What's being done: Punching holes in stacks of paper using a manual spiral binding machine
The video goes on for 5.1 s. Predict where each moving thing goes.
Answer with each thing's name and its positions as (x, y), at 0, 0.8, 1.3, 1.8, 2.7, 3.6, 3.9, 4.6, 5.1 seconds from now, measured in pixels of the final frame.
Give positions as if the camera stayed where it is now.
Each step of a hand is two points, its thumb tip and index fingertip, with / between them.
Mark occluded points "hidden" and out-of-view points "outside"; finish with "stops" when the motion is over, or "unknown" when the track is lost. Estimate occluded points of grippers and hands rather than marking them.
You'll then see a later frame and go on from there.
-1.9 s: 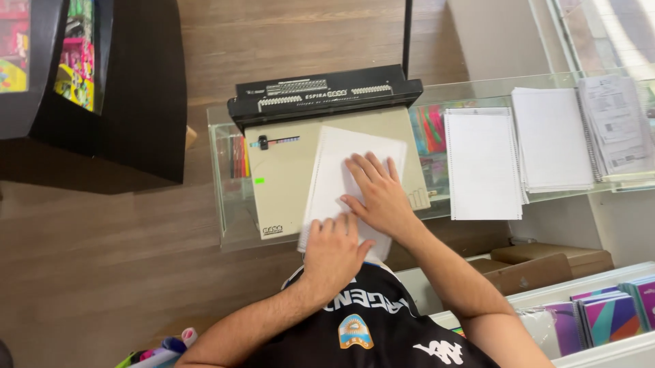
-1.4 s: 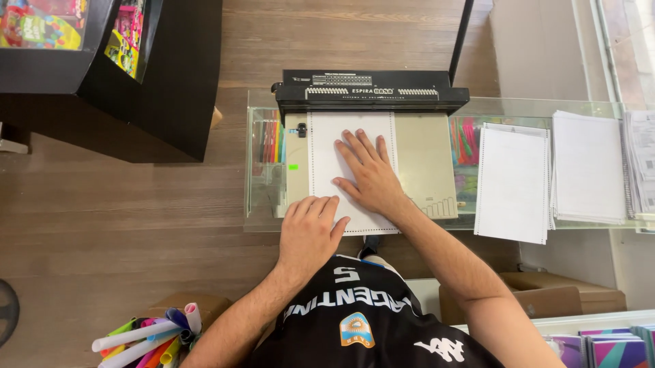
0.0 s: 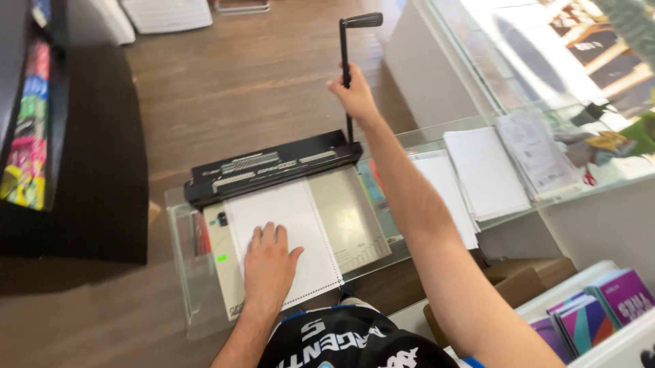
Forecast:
black binding machine lever: (346, 72) (400, 239) (394, 126) (337, 77) (355, 107) stops
white punched paper sheets: (283, 243) (283, 240) (283, 242) (284, 243) (404, 212) (481, 170) (482, 169) (490, 168) (490, 168)
white punched paper sheets: (446, 194) (446, 194) (446, 194) (446, 194) (446, 194) (446, 194) (446, 194) (429, 202) (442, 195)
left hand: (301, 250)/(279, 231) (300, 241)/(278, 234) (300, 242)/(278, 234) (301, 253)/(278, 226) (408, 265)/(394, 217) (392, 232)/(377, 209) (390, 230)/(378, 210) (437, 257)/(443, 251) (446, 242)/(451, 241)
right hand: (329, 84)/(338, 73) (389, 262)/(409, 229) (362, 139)/(391, 107) (318, 104)/(339, 75) (433, 228)/(438, 214) (514, 171)/(515, 164) (510, 172)/(514, 163) (447, 200)/(444, 192) (501, 214)/(486, 229)

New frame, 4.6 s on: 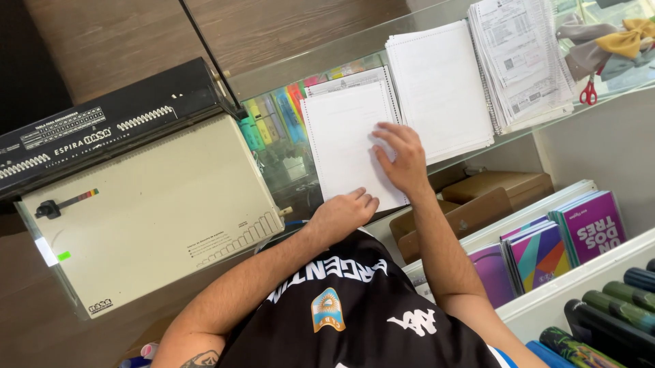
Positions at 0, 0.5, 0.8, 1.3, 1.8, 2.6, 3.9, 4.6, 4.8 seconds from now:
black binding machine lever: (209, 51) (209, 51) (209, 51) (209, 51) (209, 51) (209, 51) outside (205, 43) (242, 133)
white punched paper sheets: (354, 148) (359, 147) (362, 197) (235, 214) (152, 237) (153, 223) (161, 222) (155, 220) (157, 216)
left hand: (366, 210)/(373, 202) (364, 203)/(370, 201) (356, 269)/(357, 262) (228, 305)/(229, 291) (183, 250)/(152, 215) (178, 226)/(140, 192) (187, 214)/(147, 191) (191, 214)/(155, 183) (188, 211)/(156, 181)
right hand: (378, 145)/(374, 134) (444, 159)/(427, 175) (400, 185)/(402, 170) (309, 196)/(310, 177) (208, 206)/(209, 183) (226, 182)/(220, 167) outside (186, 52)/outside (215, 142)/(232, 91)

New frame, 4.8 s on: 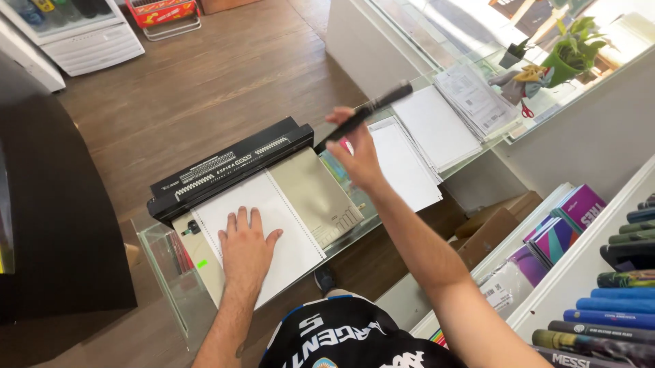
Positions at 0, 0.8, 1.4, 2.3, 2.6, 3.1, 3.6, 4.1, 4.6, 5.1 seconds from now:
black binding machine lever: (353, 122) (366, 188) (279, 65) (282, 91) (282, 91) (282, 91) (282, 91) (282, 91) (295, 67) (367, 176)
white punched paper sheets: (260, 235) (260, 237) (263, 241) (296, 233) (268, 240) (262, 235) (262, 234) (266, 240) (263, 243) (260, 246)
left hand: (281, 231)/(254, 212) (280, 233)/(254, 211) (278, 232)/(256, 215) (340, 315)/(333, 290) (303, 313)/(301, 304) (288, 308)/(286, 302) (280, 253)/(271, 242) (287, 238)/(261, 218) (281, 243)/(258, 220) (278, 242)/(257, 220)
right hand: (323, 146)/(334, 111) (361, 203)/(374, 178) (260, 88)/(282, 54) (286, 242)/(276, 214) (257, 258)/(240, 225) (249, 259)/(227, 226) (250, 230)/(234, 212) (288, 71)/(298, 53) (289, 85)/(288, 76) (356, 196)/(353, 164)

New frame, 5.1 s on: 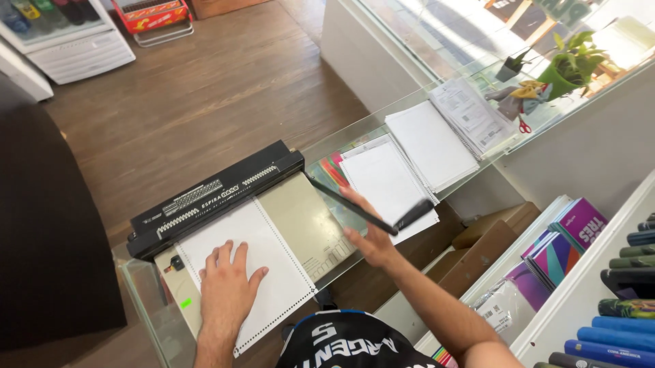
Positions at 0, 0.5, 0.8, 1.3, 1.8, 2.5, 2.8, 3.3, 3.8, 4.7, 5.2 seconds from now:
black binding machine lever: (354, 208) (357, 231) (351, 184) (277, 82) (286, 134) stops
white punched paper sheets: (246, 273) (246, 270) (248, 269) (254, 266) (250, 266) (320, 247) (387, 191) (427, 146) (429, 142) stops
white punched paper sheets: (390, 189) (390, 189) (390, 189) (390, 189) (390, 189) (390, 189) (390, 189) (390, 189) (390, 189) (377, 201) (394, 190)
left hand: (265, 269)/(243, 245) (267, 270)/(243, 244) (269, 269)/(245, 245) (280, 267)/(247, 239) (280, 274)/(247, 244) (360, 277)/(328, 238) (348, 241)/(330, 216) (339, 229)/(323, 212) (373, 227)/(370, 218) (403, 252)/(403, 244) (410, 228)/(413, 220)
right hand: (343, 228)/(340, 193) (349, 251)/(365, 214) (329, 191)/(350, 155) (256, 105)/(272, 80) (303, 215)/(295, 213) (361, 256)/(360, 254) (422, 194)/(424, 189) (464, 151)/(467, 143) (459, 152)/(465, 144) (428, 167)/(420, 166) (451, 179)/(442, 201)

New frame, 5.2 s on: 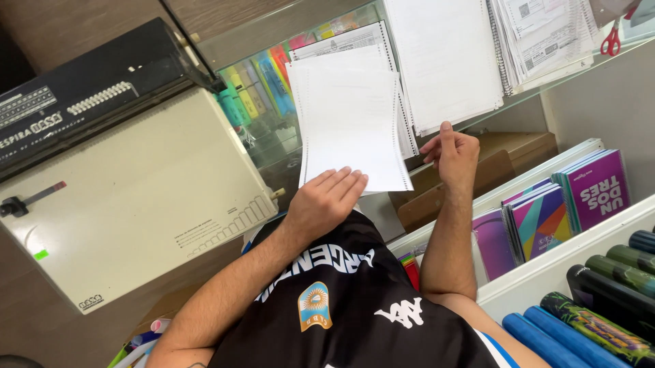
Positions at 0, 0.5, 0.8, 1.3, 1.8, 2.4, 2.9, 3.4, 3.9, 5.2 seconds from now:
black binding machine lever: (184, 36) (184, 36) (184, 36) (184, 36) (184, 36) (184, 36) outside (211, 75) (272, 199) outside
white punched paper sheets: (354, 131) (277, 184) (209, 201) (158, 197) (159, 192) (165, 193) (161, 195) (152, 199) (150, 193) (169, 187)
left hand: (358, 192)/(365, 182) (270, 294)/(275, 276) (205, 251)/(172, 217) (160, 232)/(120, 206) (165, 217)/(115, 190) (181, 203)/(135, 175) (178, 201)/(135, 178) (173, 205)/(124, 180) (170, 201)/(120, 177) (179, 195)/(138, 164)
right hand: (446, 122)/(424, 147) (337, 164)/(341, 144) (241, 183)/(237, 160) (226, 178)/(219, 169) (231, 177)/(222, 170) (223, 60)/(211, 50) outside (170, 108)/(173, 47) (265, 231)/(280, 185) outside

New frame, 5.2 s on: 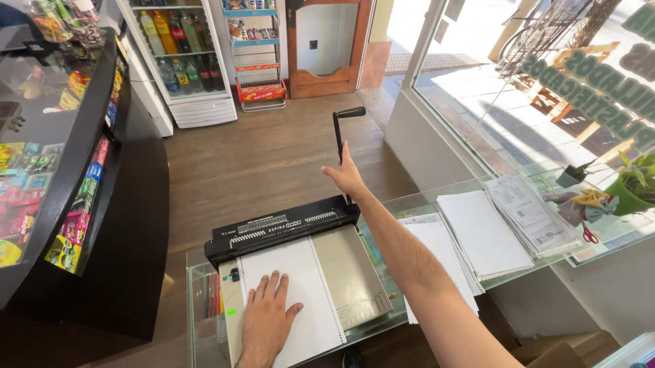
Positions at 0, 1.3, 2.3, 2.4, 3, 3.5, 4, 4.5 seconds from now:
black binding machine lever: (341, 151) (341, 177) (341, 177) (341, 177) (341, 177) (341, 177) (341, 177) (340, 164)
white punched paper sheets: (291, 302) (376, 306) (297, 299) (295, 299) (293, 304) (291, 302) stops
left hand: (301, 305)/(285, 275) (369, 312)/(376, 300) (327, 330)/(300, 293) (325, 327)/(298, 291) (319, 317)/(290, 290) (315, 296)/(280, 267) (312, 293)/(278, 266) (314, 299)/(288, 275)
right hand: (322, 168)/(346, 142) (401, 283)/(397, 278) (291, 286)/(278, 270) (293, 282)/(279, 267) (366, 218)/(361, 213) (360, 205)/(354, 199) (368, 175)/(361, 166) (332, 151)/(338, 141)

